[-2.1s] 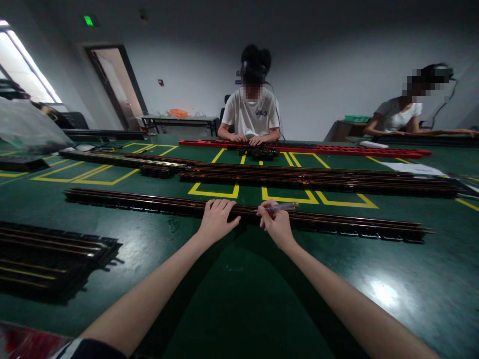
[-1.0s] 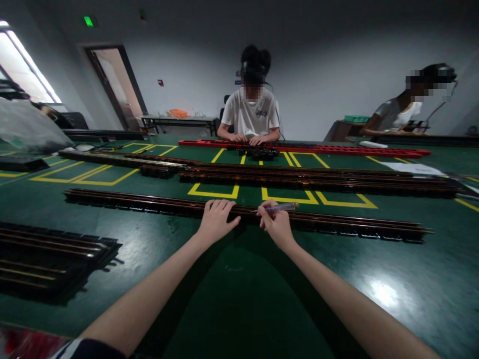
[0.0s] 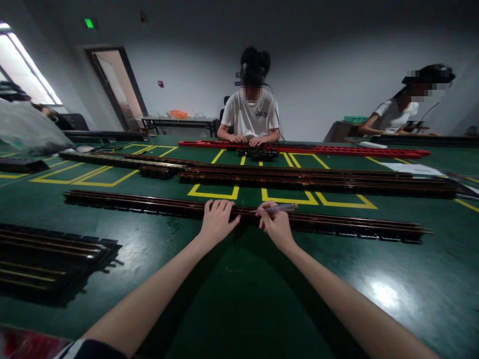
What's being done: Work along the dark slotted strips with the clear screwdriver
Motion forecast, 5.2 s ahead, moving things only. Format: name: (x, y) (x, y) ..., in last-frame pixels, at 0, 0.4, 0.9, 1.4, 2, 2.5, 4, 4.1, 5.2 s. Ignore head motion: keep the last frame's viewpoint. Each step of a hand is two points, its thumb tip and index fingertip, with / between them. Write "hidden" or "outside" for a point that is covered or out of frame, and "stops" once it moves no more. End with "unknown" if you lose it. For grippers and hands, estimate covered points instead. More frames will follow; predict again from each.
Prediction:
long dark slotted strips with metal rods: (228, 211) (225, 212) (217, 211) (211, 210) (210, 211) (208, 211) (194, 209) stops
left hand: (238, 215)/(235, 206) (234, 213)/(235, 205) (227, 213)/(235, 204) (223, 213)/(235, 204) (239, 216)/(234, 205) (238, 213)/(235, 205) (223, 213)/(236, 205) (223, 213)/(236, 205) (239, 214)/(234, 207)

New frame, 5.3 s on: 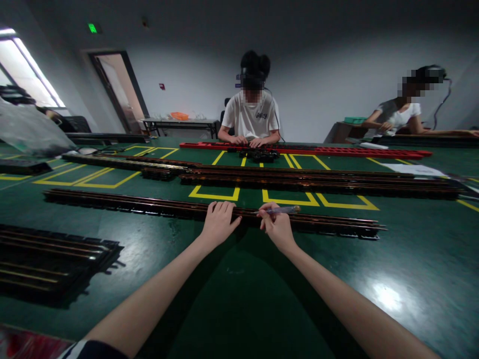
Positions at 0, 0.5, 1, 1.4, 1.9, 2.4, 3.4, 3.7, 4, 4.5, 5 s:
long dark slotted strips with metal rods: (195, 210) (189, 210) (181, 209) (177, 209) (177, 209) (177, 209) (178, 209) (177, 209) (177, 209) (177, 209) (172, 209)
left hand: (240, 215)/(235, 208) (235, 214)/(236, 207) (228, 215)/(236, 206) (225, 214)/(236, 206) (231, 215)/(237, 207) (240, 217)/(236, 207) (241, 217)/(235, 207) (240, 216)/(235, 207) (240, 216)/(235, 207) (239, 216)/(236, 207) (236, 214)/(238, 206)

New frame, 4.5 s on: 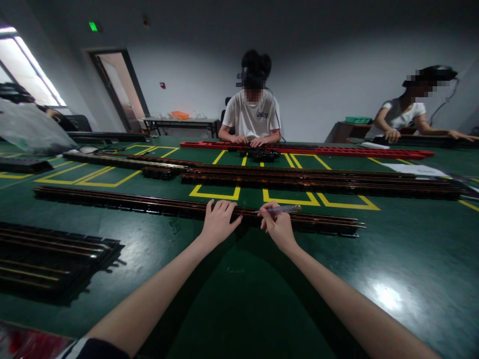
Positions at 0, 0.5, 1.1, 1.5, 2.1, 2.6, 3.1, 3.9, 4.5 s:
long dark slotted strips with metal rods: (177, 208) (173, 208) (165, 206) (159, 205) (158, 206) (157, 206) (158, 206) (155, 205) (145, 203)
left hand: (240, 215)/(236, 206) (236, 213)/(238, 205) (229, 214)/(239, 205) (226, 213)/(236, 205) (225, 212)/(237, 206) (239, 216)/(237, 207) (241, 216)/(235, 207) (237, 214)/(237, 206) (229, 214)/(237, 205)

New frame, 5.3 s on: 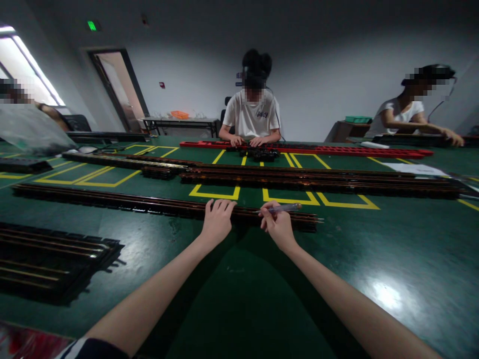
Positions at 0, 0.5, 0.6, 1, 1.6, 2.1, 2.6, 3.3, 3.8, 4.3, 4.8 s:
long dark slotted strips with metal rods: (141, 203) (140, 203) (140, 203) (140, 203) (136, 202) (128, 201) (123, 202) (123, 201) (123, 202) (119, 200) (111, 200)
left hand: (226, 213)/(236, 205) (237, 216)/(238, 207) (241, 216)/(236, 207) (241, 215)/(236, 207) (236, 213)/(237, 205) (229, 213)/(236, 205) (225, 212)/(236, 205) (240, 216)/(238, 206) (240, 215)/(237, 207) (235, 213)/(238, 206) (229, 214)/(238, 206)

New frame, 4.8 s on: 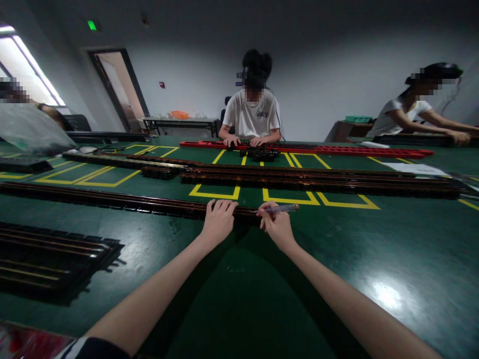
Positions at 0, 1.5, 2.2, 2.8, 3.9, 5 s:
long dark slotted strips with metal rods: (111, 199) (102, 199) (101, 200) stops
clear screwdriver: (279, 208) (283, 208) (284, 207) (283, 207) (283, 208) (291, 206)
left hand: (230, 214)/(238, 205) (227, 213)/(237, 206) (229, 213)/(237, 207) (243, 217)/(236, 207) (234, 213)/(237, 205) (233, 214)/(238, 207)
right hand: (259, 207)/(260, 213) (261, 207)/(262, 212) (261, 206)/(263, 211) (261, 206)/(263, 212) (261, 206)/(262, 212) (271, 204)/(271, 211)

